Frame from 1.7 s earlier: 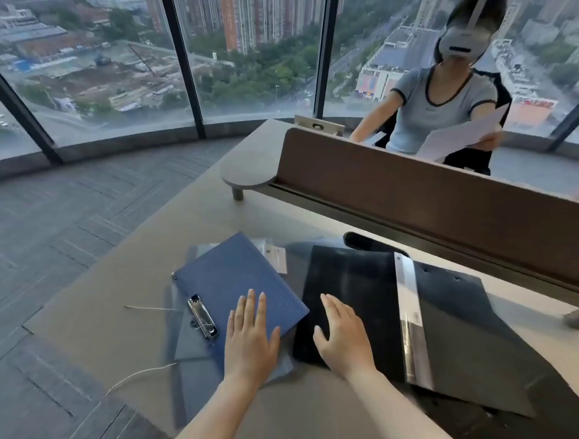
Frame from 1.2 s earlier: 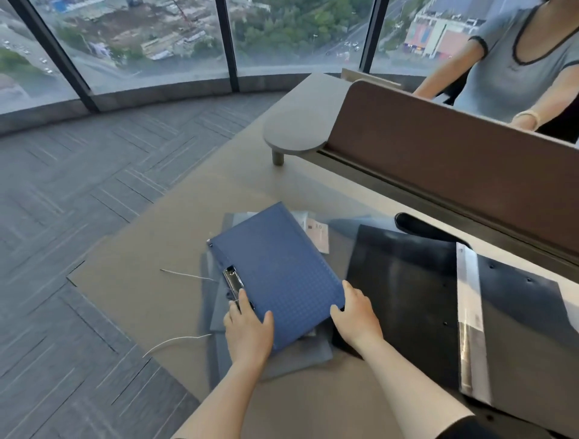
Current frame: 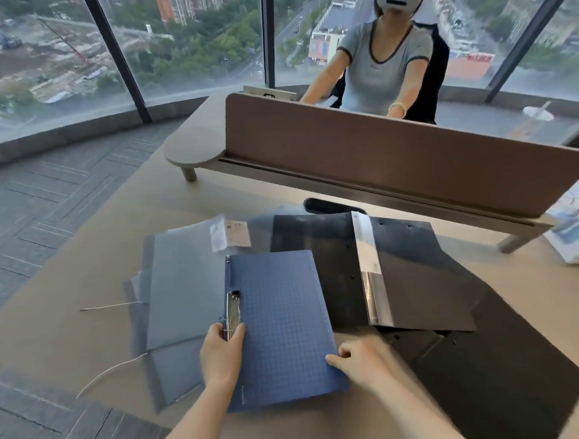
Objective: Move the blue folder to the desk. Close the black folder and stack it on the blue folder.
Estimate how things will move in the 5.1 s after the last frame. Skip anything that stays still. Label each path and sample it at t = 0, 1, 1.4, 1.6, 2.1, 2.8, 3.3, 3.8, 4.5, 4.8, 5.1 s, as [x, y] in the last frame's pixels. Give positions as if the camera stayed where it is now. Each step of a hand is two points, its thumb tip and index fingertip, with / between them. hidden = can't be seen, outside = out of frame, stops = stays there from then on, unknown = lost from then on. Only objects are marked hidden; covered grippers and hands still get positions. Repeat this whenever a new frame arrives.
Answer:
black folder with white spine label: [371, 270] [371, 270] [371, 270] [371, 270] [371, 270] [392, 276] [422, 283] [452, 255] [362, 286] [315, 307] [281, 330]
left hand: [239, 326]/[234, 339] [283, 310]/[275, 304] [356, 309]/[345, 289] [378, 311]/[360, 284] [391, 307]/[368, 279] [386, 301]/[364, 279] [396, 284]/[365, 267] [414, 258]/[406, 241] [331, 297]/[328, 279] [283, 303]/[278, 299] [237, 325]/[238, 335]
right hand: [327, 357]/[350, 368] [378, 336]/[374, 354] [423, 319]/[425, 309] [447, 316]/[461, 301] [464, 307]/[480, 298] [490, 314]/[483, 305] [525, 335]/[513, 322] [512, 316]/[506, 302] [412, 302]/[421, 289] [360, 328]/[361, 320] [322, 353]/[332, 353]

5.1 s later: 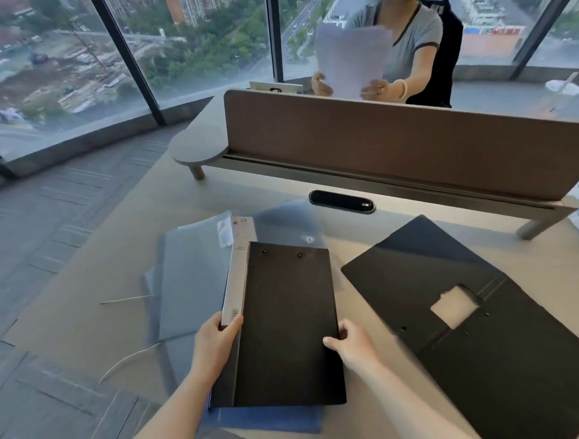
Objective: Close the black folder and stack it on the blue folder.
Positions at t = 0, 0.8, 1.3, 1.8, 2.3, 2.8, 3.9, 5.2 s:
black folder with white spine label: [282, 321] [299, 332] [315, 329] [314, 319] stops
plain black folder: [470, 321] [470, 321] [470, 321] [470, 321] [470, 321] [465, 323] [511, 299] [326, 318]
left hand: [239, 316]/[240, 326] [267, 333]/[252, 328] [287, 336]/[263, 313] [354, 315]/[345, 290] [449, 323]/[435, 290] [454, 330]/[440, 290] [501, 278]/[489, 251] [285, 290]/[273, 279]
right hand: [324, 343]/[333, 343] [344, 352]/[354, 353] [362, 350]/[369, 329] [441, 317]/[440, 310] [507, 306]/[518, 285] [512, 289]/[519, 274] [567, 198]/outside [375, 309]/[371, 300]

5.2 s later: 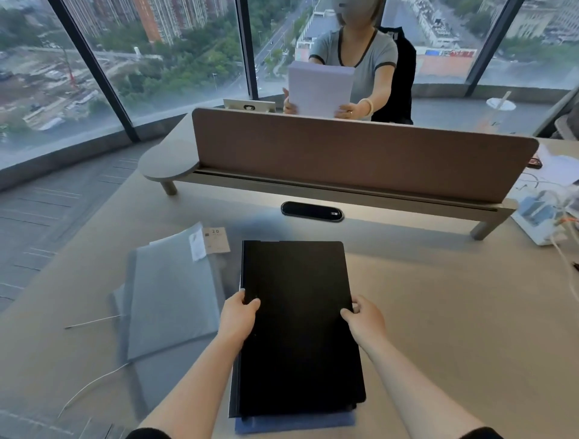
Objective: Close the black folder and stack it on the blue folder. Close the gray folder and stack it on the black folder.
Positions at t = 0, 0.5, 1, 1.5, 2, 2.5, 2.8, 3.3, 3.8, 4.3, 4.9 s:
blue clipboard folder: [295, 422] [295, 422] [301, 433] [307, 435] [346, 430] [371, 428] [351, 408] stops
black folder with white spine label: [235, 389] [235, 347] [235, 311] [241, 313] [293, 306] [325, 300] [325, 308] stops
plain black folder: [299, 324] [291, 338] [292, 341] [296, 343] [342, 336] [372, 334] [373, 333] [379, 318] stops
translucent gray folder: [176, 291] [176, 291] [176, 291] [176, 291] [176, 291] [176, 291] [176, 291] [176, 291] [176, 291] [202, 285] [201, 283]
left hand: [256, 298]/[245, 289] [247, 319]/[237, 300] [247, 324]/[237, 316] [254, 330]/[239, 319] [302, 323]/[291, 309] [336, 320]/[322, 304] [327, 315]/[315, 304] [242, 301]/[230, 290] [231, 302]/[203, 284] [216, 302]/[189, 292] [204, 300]/[180, 297]
right hand: [343, 311]/[340, 304] [332, 327]/[329, 317] [332, 321]/[330, 313] [344, 327]/[343, 318] [392, 334]/[390, 323] [424, 334]/[422, 323] [421, 316]/[417, 305] [292, 293]/[298, 270] [290, 290]/[304, 270] [294, 289]/[306, 282] [288, 275]/[279, 269]

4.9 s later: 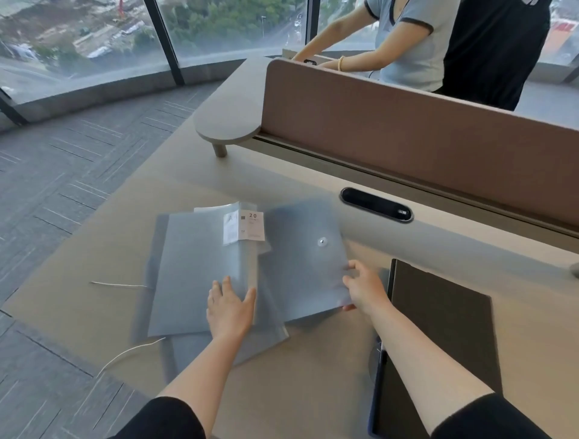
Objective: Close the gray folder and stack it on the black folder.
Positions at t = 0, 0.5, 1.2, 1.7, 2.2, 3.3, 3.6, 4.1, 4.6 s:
translucent gray folder: [249, 267] [273, 232] [280, 238] [281, 307] [272, 325] [266, 318] [262, 318] [265, 313] [265, 308]
left hand: [251, 287]/[224, 276] [232, 256]/[212, 246] [242, 279]/[234, 254] [251, 328]/[244, 313] [242, 344]/[235, 340] [234, 336]/[223, 335] [233, 334]/[206, 324] [281, 336]/[285, 300] [290, 335]/[293, 298]
right hand: [348, 280]/[340, 271] [356, 264]/[347, 254] [362, 265]/[352, 253] [340, 318]/[342, 294] [325, 339]/[330, 306] [319, 322]/[326, 325] [332, 319]/[336, 329] [329, 303]/[334, 310] [319, 289]/[316, 298]

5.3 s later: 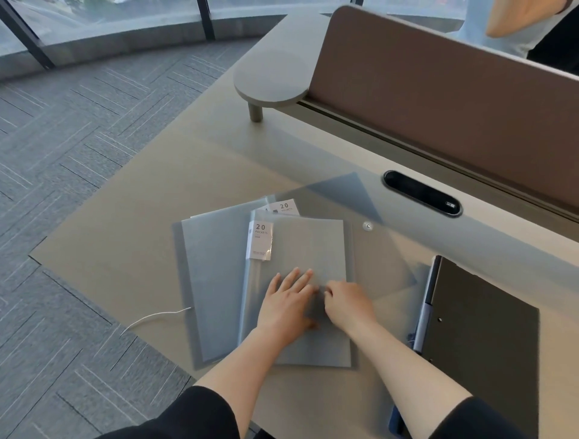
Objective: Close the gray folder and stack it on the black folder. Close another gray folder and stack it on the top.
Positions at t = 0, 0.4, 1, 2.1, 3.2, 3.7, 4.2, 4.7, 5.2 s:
translucent gray folder: [297, 290] [298, 289] [298, 288] [313, 294] [478, 377] [479, 380] [478, 357] stops
left hand: [317, 319]/[317, 285] [318, 321]/[318, 285] [306, 306]/[300, 272] [266, 264]/[265, 264] [438, 346]/[433, 336] [439, 345]/[419, 309] [398, 319]/[383, 295] [319, 292]/[292, 263] [311, 293]/[276, 259]
right hand: [329, 289]/[329, 295] [358, 287]/[363, 301] [351, 271]/[355, 270] [369, 297]/[372, 303] [530, 393]/[527, 401] [531, 392]/[537, 391] [471, 328]/[462, 307] [378, 278]/[388, 253] [384, 257]/[392, 245]

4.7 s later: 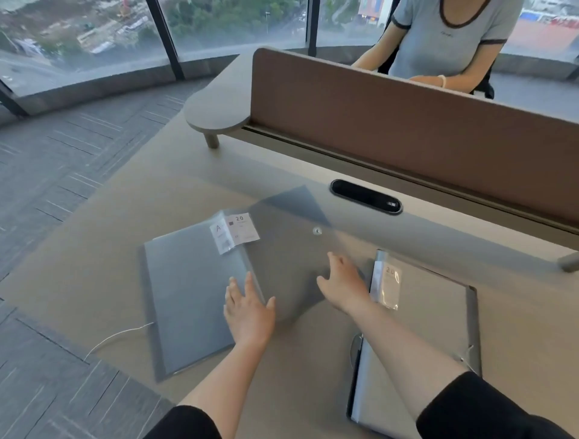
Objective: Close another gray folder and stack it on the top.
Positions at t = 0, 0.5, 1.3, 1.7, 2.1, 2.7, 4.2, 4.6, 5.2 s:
translucent gray folder: [244, 270] [244, 270] [227, 278] [228, 266] [255, 225] [254, 257] [236, 317] stops
left hand: [271, 295]/[244, 272] [266, 298]/[232, 270] [232, 291]/[204, 278] [217, 278]/[191, 270] [204, 264]/[201, 247] [205, 292]/[205, 265] [253, 332]/[249, 294] stops
right hand: [321, 274]/[331, 251] [330, 257]/[338, 245] [322, 260]/[314, 251] [328, 249]/[315, 240] [326, 242]/[317, 230] [310, 256]/[302, 244] [294, 319]/[299, 317] [294, 299]/[289, 306] [262, 302]/[268, 306]

